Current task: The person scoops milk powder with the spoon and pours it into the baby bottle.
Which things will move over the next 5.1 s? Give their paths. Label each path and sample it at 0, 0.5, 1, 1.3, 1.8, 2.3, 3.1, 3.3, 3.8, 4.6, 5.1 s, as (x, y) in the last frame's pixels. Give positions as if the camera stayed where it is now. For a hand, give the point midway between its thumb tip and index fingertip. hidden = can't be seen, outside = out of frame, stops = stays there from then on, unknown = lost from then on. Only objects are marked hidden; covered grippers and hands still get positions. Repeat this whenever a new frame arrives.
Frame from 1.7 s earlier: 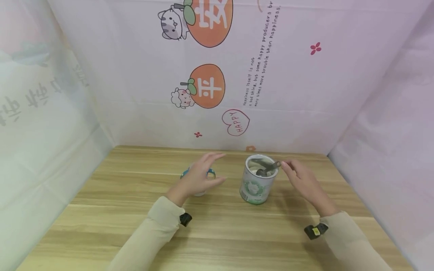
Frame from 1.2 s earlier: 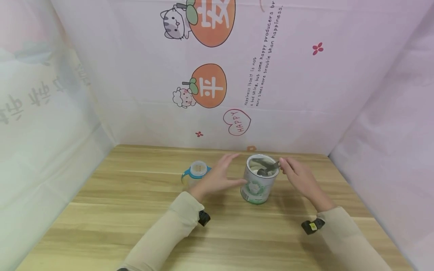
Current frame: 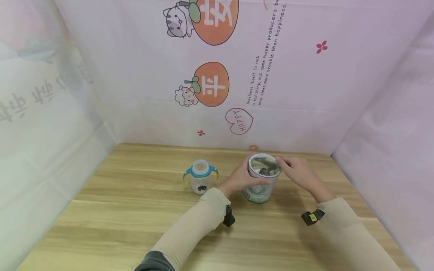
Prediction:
metal measuring spoon: (271, 168) (267, 166) (262, 167) (259, 169) (266, 166) (268, 165) (272, 163) (274, 163) (274, 162) (269, 157) (261, 154)
left hand: (269, 167) (269, 168) (268, 169) (269, 169) (268, 168) (269, 169) (269, 168) (269, 168) (268, 167) (262, 163) (248, 156)
right hand: (280, 160) (276, 163) (269, 167) (264, 168) (272, 162) (280, 163) (288, 163) (290, 163) (292, 161) (287, 157) (278, 153)

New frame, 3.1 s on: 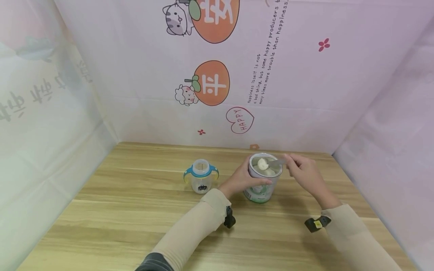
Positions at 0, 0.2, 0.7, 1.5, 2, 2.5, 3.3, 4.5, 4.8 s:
metal measuring spoon: (273, 163) (275, 162) (275, 162) (270, 157) (262, 153) (250, 152) (231, 153) (213, 159) (212, 161)
left hand: (270, 168) (270, 168) (269, 167) (263, 162) (249, 156) (234, 152) (211, 162) (209, 170) (208, 169)
right hand: (290, 163) (291, 163) (293, 161) (288, 157) (279, 153) (267, 151) (248, 154) (226, 162) (224, 163)

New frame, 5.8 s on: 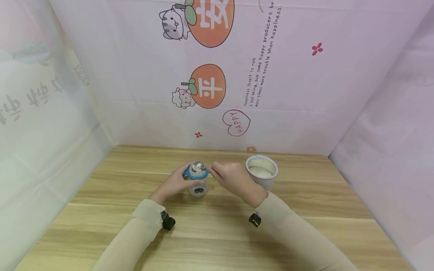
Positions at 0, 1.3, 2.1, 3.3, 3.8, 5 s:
metal measuring spoon: (205, 169) (205, 168) (207, 163) (236, 151) (257, 149) (269, 162)
left hand: (205, 172) (204, 171) (203, 172) (207, 161) (217, 159) (255, 167)
right hand: (216, 172) (216, 176) (220, 168) (251, 153) (274, 151) (283, 162)

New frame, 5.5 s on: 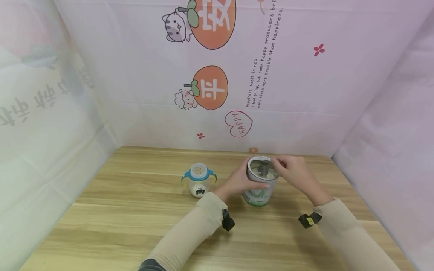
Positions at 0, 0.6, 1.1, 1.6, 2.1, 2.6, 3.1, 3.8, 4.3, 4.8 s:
metal measuring spoon: (268, 167) (263, 167) (258, 169) (257, 170) (264, 168) (268, 167) (272, 165) (273, 165) (273, 163) (270, 160)
right hand: (276, 163) (272, 166) (263, 169) (263, 170) (272, 164) (281, 162) (286, 162) stops

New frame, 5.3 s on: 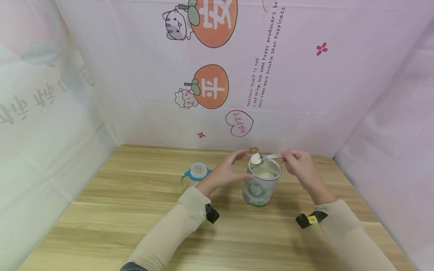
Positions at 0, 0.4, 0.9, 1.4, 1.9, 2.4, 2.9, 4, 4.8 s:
metal measuring spoon: (268, 157) (260, 156) (248, 155) (237, 155) (227, 156) (216, 157) (210, 159) (207, 168) (204, 170)
left hand: (255, 162) (248, 160) (236, 159) (215, 162) (209, 170) stops
right hand: (285, 156) (278, 154) (264, 154) (253, 154) (242, 154) (231, 154) (223, 158) (215, 170) (216, 175)

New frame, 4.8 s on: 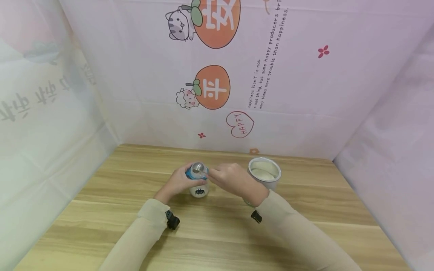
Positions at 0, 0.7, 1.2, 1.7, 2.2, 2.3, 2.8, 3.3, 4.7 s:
metal measuring spoon: (204, 170) (205, 170) (205, 170) (208, 166) (211, 161) (212, 160) (220, 157) (232, 155) (270, 159)
left hand: (208, 173) (208, 173) (208, 173) (209, 173) (208, 172) (208, 173) (208, 171) (211, 166) (248, 170)
right hand: (216, 176) (218, 177) (218, 177) (219, 173) (224, 163) (226, 162) (237, 157) (250, 154) (288, 160)

